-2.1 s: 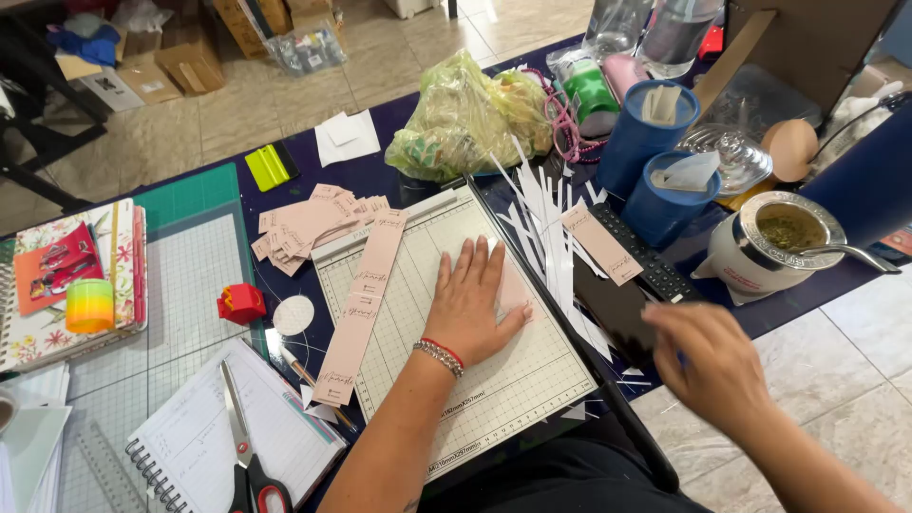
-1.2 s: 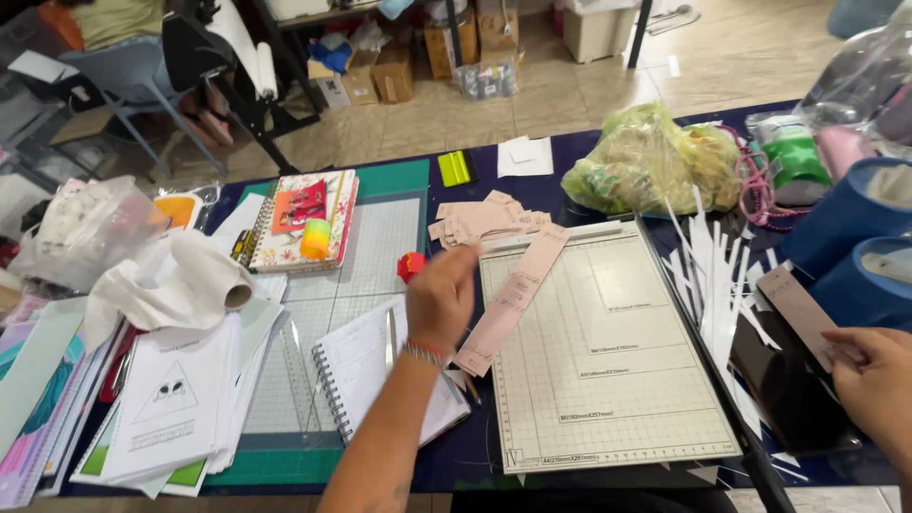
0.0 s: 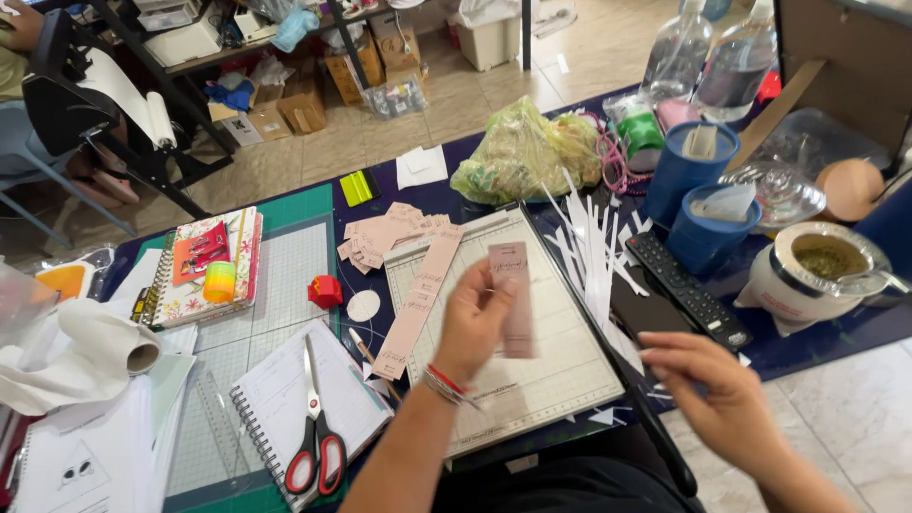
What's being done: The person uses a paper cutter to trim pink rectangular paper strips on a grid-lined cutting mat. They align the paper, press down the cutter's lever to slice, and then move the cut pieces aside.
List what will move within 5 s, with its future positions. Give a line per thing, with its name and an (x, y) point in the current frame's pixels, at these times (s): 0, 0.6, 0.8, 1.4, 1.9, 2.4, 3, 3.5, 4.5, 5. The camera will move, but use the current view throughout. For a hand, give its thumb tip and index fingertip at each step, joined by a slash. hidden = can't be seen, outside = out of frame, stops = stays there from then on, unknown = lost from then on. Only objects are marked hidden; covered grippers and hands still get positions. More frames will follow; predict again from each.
short pink paper strip: (510, 299) (487, 324) (489, 323) (494, 324) (518, 298) (516, 297) (513, 296) (513, 294) (514, 301) (500, 309)
black paper cutter lever: (627, 382) (627, 382) (624, 369) (624, 326) (606, 331) (599, 338) (597, 337) (599, 341) (604, 337) (600, 330)
left hand: (512, 285)/(513, 261) (592, 382)/(573, 315) (595, 391)/(580, 327) (548, 357)/(529, 316) (577, 337)/(562, 296) (573, 337)/(559, 295) (571, 336)/(557, 296) (571, 336)/(557, 298) (549, 319)/(543, 287) (561, 385)/(514, 327)
right hand: (660, 369)/(644, 360) (680, 446)/(638, 365) (674, 448)/(649, 413) (674, 400)/(694, 360) (646, 395)/(646, 378) (645, 410)/(644, 406) (641, 409)/(641, 405) (645, 415)/(642, 406) (648, 402)/(645, 392) (647, 385)/(646, 379)

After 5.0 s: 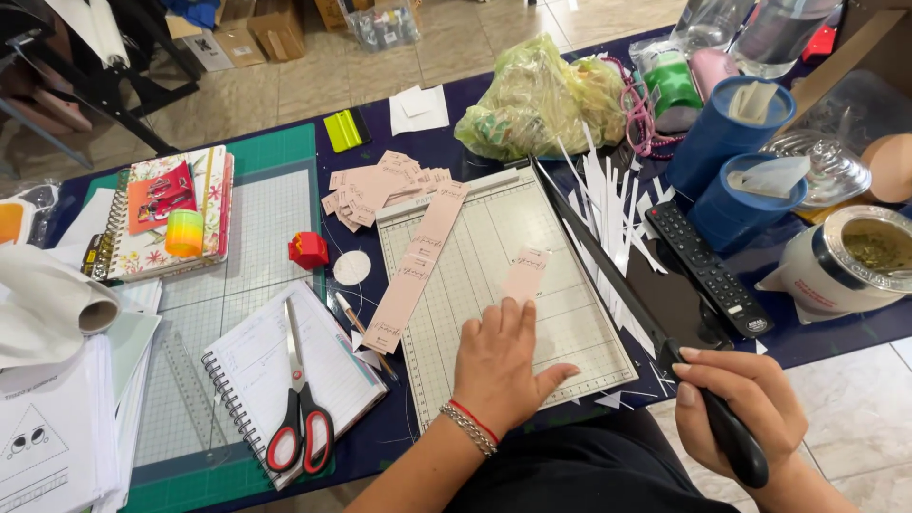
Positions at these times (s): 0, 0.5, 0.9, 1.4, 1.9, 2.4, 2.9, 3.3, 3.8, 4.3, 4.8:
short pink paper strip: (520, 285) (521, 270) (542, 272) (542, 272) (557, 267) (562, 261) (562, 261) (558, 268) hidden hidden hidden
pink printed paper strip: (416, 266) (416, 266) (416, 266) (416, 266) (416, 266) (416, 266) (416, 266) (416, 266) (416, 266) (421, 262) (412, 247)
black paper cutter lever: (644, 321) (680, 280) (676, 264) (685, 276) (662, 303) (643, 321) (636, 318) (643, 321) (640, 316) (639, 314) (641, 324)
left hand: (578, 367)/(526, 302) (571, 299)/(542, 281) (577, 204)/(598, 223) (641, 383)/(637, 385) (572, 290)/(544, 230) (564, 263)/(547, 267) (500, 231)/(494, 209) (575, 292)/(563, 244) (434, 239)/(422, 258) (415, 278)/(380, 265) (393, 282)/(392, 257)
right hand: (687, 381)/(684, 373) (715, 309)/(720, 298) (723, 292)/(720, 285) (723, 308)/(725, 296) (705, 366)/(707, 352) (681, 394)/(684, 393) (682, 393)/(685, 390) (681, 394)/(688, 394) (682, 379)/(688, 384) (684, 372)/(690, 376) (675, 379)/(681, 385)

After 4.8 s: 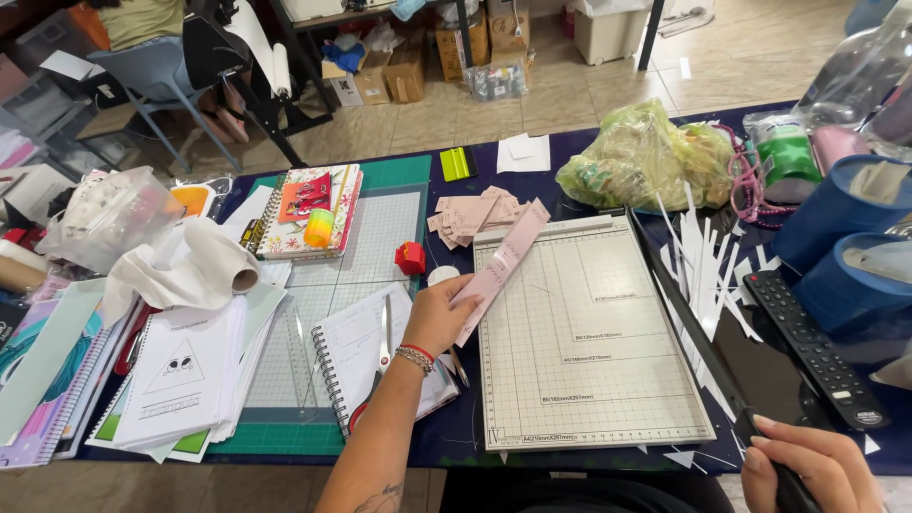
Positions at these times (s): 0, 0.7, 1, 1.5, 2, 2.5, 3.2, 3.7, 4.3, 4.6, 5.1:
pink printed paper strip: (499, 271) (605, 337) (615, 326) (651, 297) (653, 294) (651, 295) (649, 295) (651, 297) (652, 295) (652, 296) (611, 299)
long pink paper strip: (497, 268) (491, 286) stops
black paper cutter lever: (720, 378) (756, 335) (751, 353) (718, 360) (709, 366) (710, 372) (708, 374) (713, 374) (709, 372) (708, 371) (705, 387)
left hand: (478, 297)/(481, 276) (544, 354)/(550, 340) (615, 376)/(606, 339) (676, 359)/(653, 305) (675, 356)/(651, 299) stops
right hand: (750, 439)/(757, 448) (804, 354)/(795, 365) (799, 388)/(792, 396) (765, 433)/(751, 431) (756, 451)/(745, 444) (745, 451)/(739, 448) (747, 453)/(738, 450) (749, 456)/(745, 451) (751, 451)/(743, 447) (750, 450)/(741, 447) (734, 467)/(732, 460)

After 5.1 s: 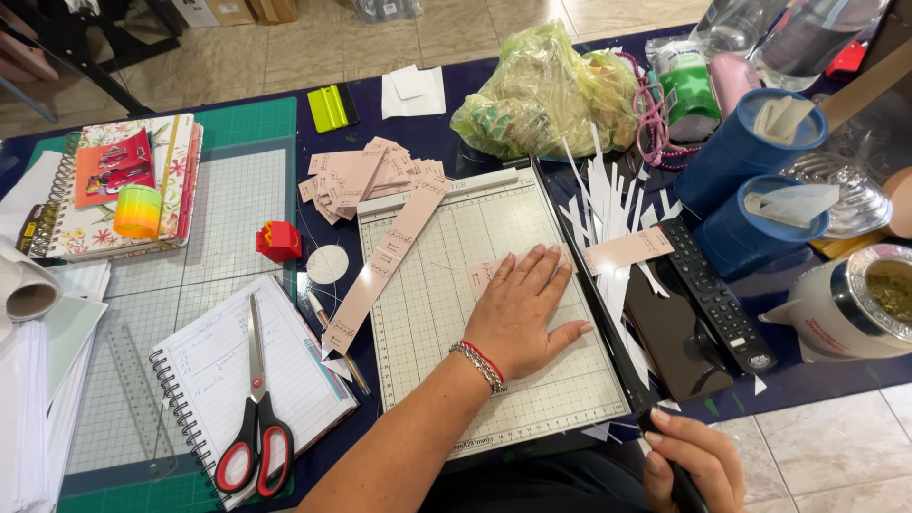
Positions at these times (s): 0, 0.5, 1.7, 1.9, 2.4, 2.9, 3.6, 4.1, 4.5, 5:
pink printed paper strip: (522, 271) (527, 278) (554, 343) (558, 314) (564, 267) (564, 262) stops
black paper cutter lever: (623, 363) (650, 351) (701, 320) (698, 327) (643, 339) (632, 342) stops
left hand: (588, 325)/(568, 263) (552, 337)/(533, 292) (556, 333)/(578, 312) (568, 330)/(549, 257) (573, 289)/(553, 230) (573, 288)/(553, 230) (572, 287)/(553, 228) (572, 288)/(552, 229) (578, 295)/(556, 230) (582, 295)/(553, 226)
right hand: (654, 450)/(652, 440) (696, 425)/(684, 419) (752, 340)/(733, 346) (744, 353)/(726, 358) (706, 419)/(682, 415) (691, 433)/(675, 422) (691, 432)/(676, 422) (690, 428)/(670, 424) stops

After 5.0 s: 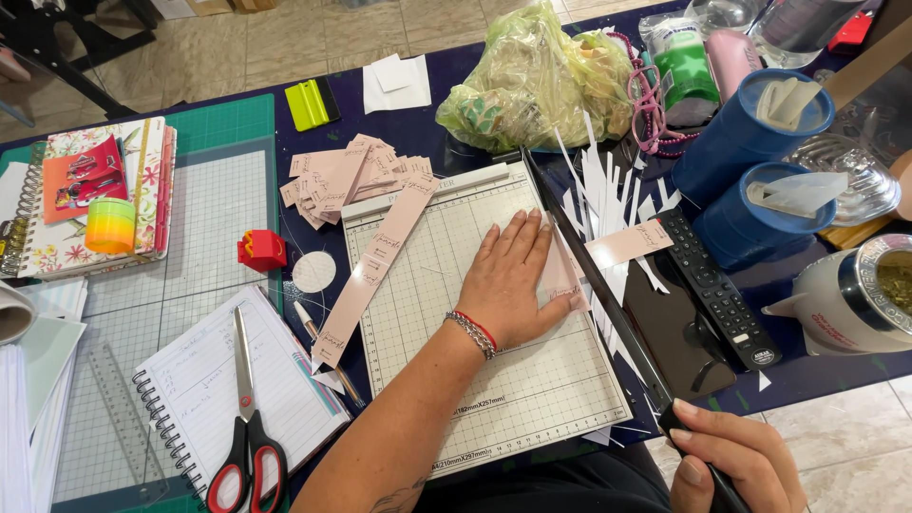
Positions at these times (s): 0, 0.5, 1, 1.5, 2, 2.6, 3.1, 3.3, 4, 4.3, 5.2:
pink printed paper strip: (560, 266) (559, 268) (559, 271) (557, 272) (556, 274) (558, 272) (550, 290) (557, 297) stops
black paper cutter lever: (636, 349) (627, 359) (639, 360) (637, 362) (632, 356) (643, 354) (678, 344) (713, 341) (708, 301) (710, 308) (710, 314)
left hand: (580, 295)/(549, 222) (585, 297)/(548, 225) (578, 295)/(551, 222) (582, 292)/(555, 222) (581, 296)/(555, 226) (580, 296)/(554, 220) (553, 257)/(544, 208) (545, 205)/(552, 216) (585, 352)/(589, 355) (537, 361)/(554, 356) (585, 398)/(586, 362)
right hand: (694, 447)/(677, 440) (676, 453)/(665, 444) (690, 447)/(676, 441) (684, 450)/(673, 443) (682, 451)/(671, 444) (700, 438)/(683, 431) (753, 391)/(732, 396) (769, 342)/(744, 355) (764, 295)/(745, 316) (769, 293)/(747, 315) (771, 295)/(740, 319)

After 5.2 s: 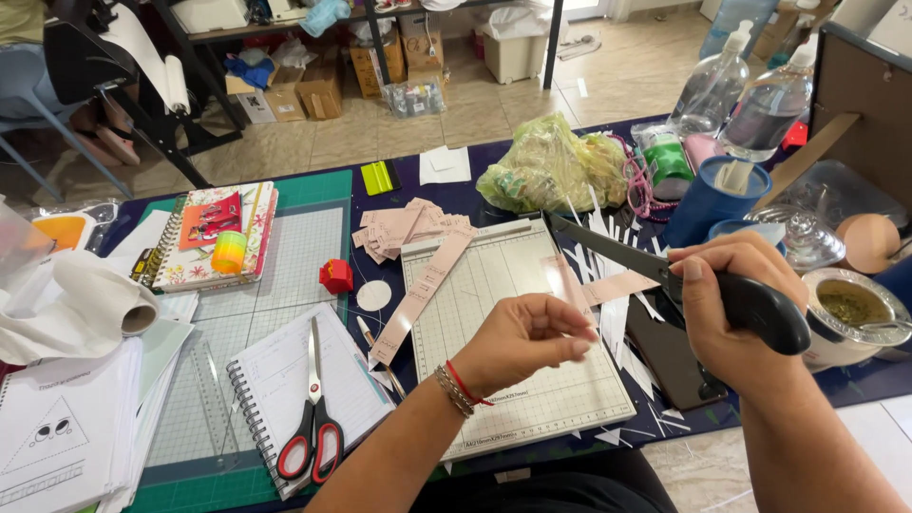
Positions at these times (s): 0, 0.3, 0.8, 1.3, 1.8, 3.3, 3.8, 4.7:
black paper cutter lever: (663, 274) (665, 276) (667, 298) (637, 330) (632, 337) (630, 334) (629, 336) (633, 341)
left hand: (588, 350)/(589, 329) (609, 405)/(624, 387) (589, 303)/(565, 258) stops
right hand: (695, 255)/(683, 277) (696, 257)/(684, 276) (697, 300)/(690, 317) (687, 380)/(669, 389) (681, 393)/(662, 398) stops

